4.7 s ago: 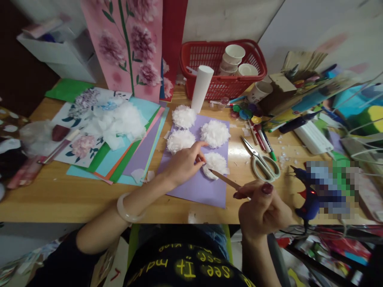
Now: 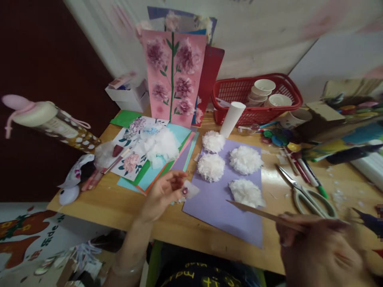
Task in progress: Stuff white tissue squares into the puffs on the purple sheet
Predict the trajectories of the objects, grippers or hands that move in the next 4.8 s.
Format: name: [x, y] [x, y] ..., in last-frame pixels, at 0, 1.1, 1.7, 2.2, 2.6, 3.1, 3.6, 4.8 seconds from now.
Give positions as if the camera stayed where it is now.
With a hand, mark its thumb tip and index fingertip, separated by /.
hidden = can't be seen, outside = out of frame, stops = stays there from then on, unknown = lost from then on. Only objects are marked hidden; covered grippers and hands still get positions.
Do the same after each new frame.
flat pointed wooden stick: [266, 214] [280, 227] [289, 225] [283, 227] [288, 231] [291, 222] [275, 211] [310, 234]
white tissue square: [190, 190] [231, 206] [235, 208] [234, 208] [236, 209] [234, 195] [239, 190] hidden
left hand: [190, 189]/[186, 177] [232, 205]/[234, 205] [232, 209]/[240, 206] [234, 209]/[237, 206] [244, 217]/[243, 214] [228, 197]/[235, 196] [234, 190]/[239, 193] [215, 194]/[215, 190]
right hand: [326, 218]/[286, 223] [356, 224]/[300, 233] [380, 234]/[309, 236] [360, 231]/[299, 234] [373, 241]/[304, 241] [364, 233]/[299, 222] [302, 210]/[275, 210] outside/[336, 243]

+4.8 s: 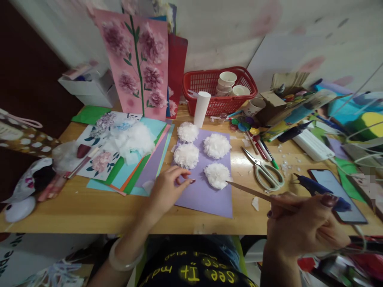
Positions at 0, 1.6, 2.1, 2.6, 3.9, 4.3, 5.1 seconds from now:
flat pointed wooden stick: [257, 194] hidden [238, 186] [229, 183] [230, 190] [233, 195] [253, 194]
white tissue square: hidden hidden hidden [160, 171] [201, 185] [202, 187] [205, 179]
left hand: [189, 179]/[190, 176] [114, 177]/[121, 169] [127, 157]/[125, 161] [158, 167]/[149, 165] [201, 182]/[195, 169] [204, 184]/[195, 166] [203, 178]/[202, 163]

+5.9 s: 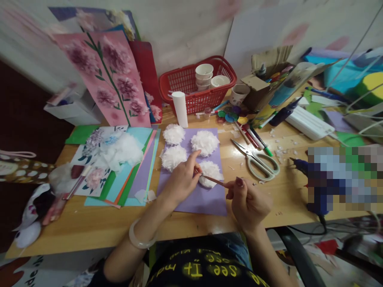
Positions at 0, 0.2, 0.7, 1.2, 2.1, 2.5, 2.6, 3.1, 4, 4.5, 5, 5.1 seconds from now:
flat pointed wooden stick: [220, 183] [220, 182] [226, 185] [250, 189] [233, 197] [231, 198] [230, 197] [240, 201] [230, 191] [221, 189] [213, 188] [212, 188]
white tissue square: hidden hidden hidden hidden hidden hidden hidden hidden hidden [99, 169] [105, 173] [134, 180]
left hand: [197, 173]/[202, 153] [194, 172]/[198, 154] [176, 168]/[177, 170] [116, 176]/[115, 170] [172, 195]/[173, 180] [173, 195]/[167, 179] [155, 197]/[150, 186] [186, 183]/[184, 170] [84, 191]/[89, 187] [100, 168]/[97, 167] [103, 178]/[98, 177] [131, 182]/[130, 177]
right hand: [235, 180]/[223, 189] [231, 176]/[221, 186] [245, 175]/[231, 185] [319, 190]/[268, 195] [295, 197]/[250, 203] [286, 198]/[245, 207] [283, 196]/[243, 205] [309, 209]/[259, 212] [276, 188]/[246, 201] [260, 185]/[235, 199] [254, 185]/[230, 199] [253, 182]/[227, 198]

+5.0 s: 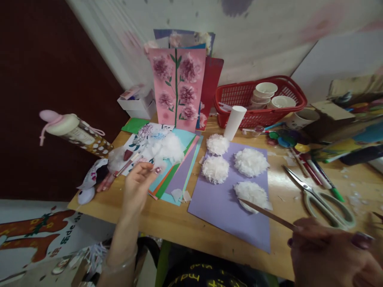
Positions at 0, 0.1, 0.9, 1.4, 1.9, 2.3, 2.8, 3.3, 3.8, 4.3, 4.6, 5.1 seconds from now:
flat pointed wooden stick: [275, 218] [276, 217] [294, 222] [298, 227] [292, 225] [298, 226] [288, 226] [298, 230] [289, 229] [286, 224] [283, 220] [291, 226]
white tissue square: [159, 166] [184, 180] [241, 199] [239, 202] [243, 206] [244, 206] [242, 209] [237, 208] [236, 202] [247, 198] [247, 198] [248, 202]
left hand: [159, 170]/[152, 167] [184, 181]/[179, 175] [240, 199]/[239, 197] [237, 199]/[238, 197] [242, 202]/[246, 206] [240, 205]/[245, 205] [240, 206]/[242, 205] [237, 210]/[238, 200] [232, 202]/[236, 203] [241, 197]/[249, 197] [243, 196]/[249, 197] [244, 203]/[247, 204]
right hand: [354, 237]/[297, 238] [356, 233]/[298, 237] [378, 228]/[318, 237] outside/[325, 243] [372, 229]/[316, 241] outside/[327, 247] [361, 228]/[309, 239] outside/[330, 253] [359, 245]/[298, 239] [328, 235]/[287, 232] [318, 228]/[283, 226] [338, 236]/[291, 233]

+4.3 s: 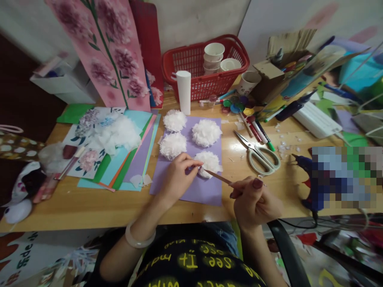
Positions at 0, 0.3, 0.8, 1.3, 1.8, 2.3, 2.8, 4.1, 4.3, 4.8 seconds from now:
flat pointed wooden stick: [226, 180] [223, 177] [228, 180] [224, 180] [219, 176] [223, 179] [249, 200] [252, 194] [229, 203] [218, 187]
left hand: [197, 166]/[204, 164] [198, 165]/[204, 165] [199, 171]/[202, 171] [195, 167]/[198, 166] [183, 181]/[189, 180] [181, 189]/[188, 183] [215, 193]/[212, 181] unknown
right hand: [251, 180]/[228, 186] [245, 176]/[225, 183] [256, 178]/[230, 186] [243, 177]/[225, 184] [231, 172]/[219, 180] [253, 176]/[228, 183] [333, 204]/[274, 217] [319, 184]/[283, 209] [292, 191]/[258, 219] [251, 180]/[231, 193]

